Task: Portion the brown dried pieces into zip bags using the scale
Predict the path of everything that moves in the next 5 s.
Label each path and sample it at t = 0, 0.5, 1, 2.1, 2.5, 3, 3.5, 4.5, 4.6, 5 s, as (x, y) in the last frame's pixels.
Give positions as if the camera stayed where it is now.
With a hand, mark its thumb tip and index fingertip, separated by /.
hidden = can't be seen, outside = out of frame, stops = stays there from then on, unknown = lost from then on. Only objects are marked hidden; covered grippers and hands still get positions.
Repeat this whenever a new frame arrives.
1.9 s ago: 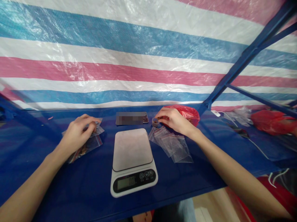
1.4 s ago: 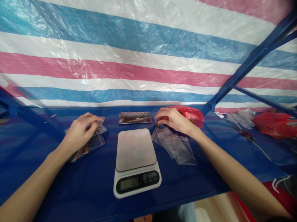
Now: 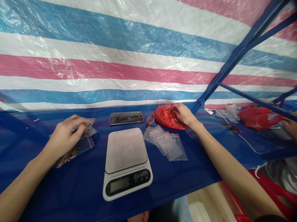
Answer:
right hand: (175, 111)/(172, 111) (174, 110)/(173, 110) (175, 113)/(173, 113) (149, 118)/(148, 117) (150, 117)/(149, 117) (171, 116)/(164, 111) (168, 117)/(160, 114) (169, 107)/(168, 106) (168, 106)/(167, 106) (168, 109)/(168, 110)

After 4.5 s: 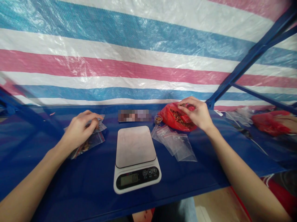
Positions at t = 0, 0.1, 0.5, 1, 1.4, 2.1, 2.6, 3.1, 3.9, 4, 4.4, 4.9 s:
right hand: (178, 107)/(177, 106) (178, 106)/(177, 105) (177, 109)/(176, 109) (156, 116)/(156, 116) (157, 116)/(156, 118) (160, 120)/(156, 117) (159, 116)/(157, 118) (184, 110)/(178, 110) (175, 119)/(169, 118) (176, 119)/(169, 117) (175, 116)/(171, 118) (177, 113)/(174, 113)

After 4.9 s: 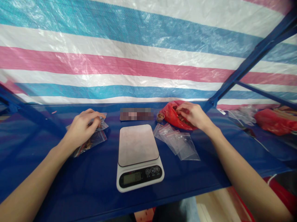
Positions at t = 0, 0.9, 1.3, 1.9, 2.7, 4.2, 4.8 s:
right hand: (180, 111)/(176, 111) (163, 115)/(157, 116) (166, 113)/(159, 113) (161, 114)/(157, 116) (171, 114)/(159, 108) (166, 117)/(165, 114) (163, 158)/(165, 165)

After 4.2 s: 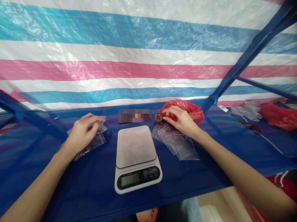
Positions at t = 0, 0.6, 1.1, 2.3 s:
small clear plastic cup: (159, 119) (159, 119) (159, 119) (145, 135)
right hand: (164, 118)/(162, 115) (158, 158)/(161, 165) (156, 170)/(157, 179) (145, 140)/(144, 115)

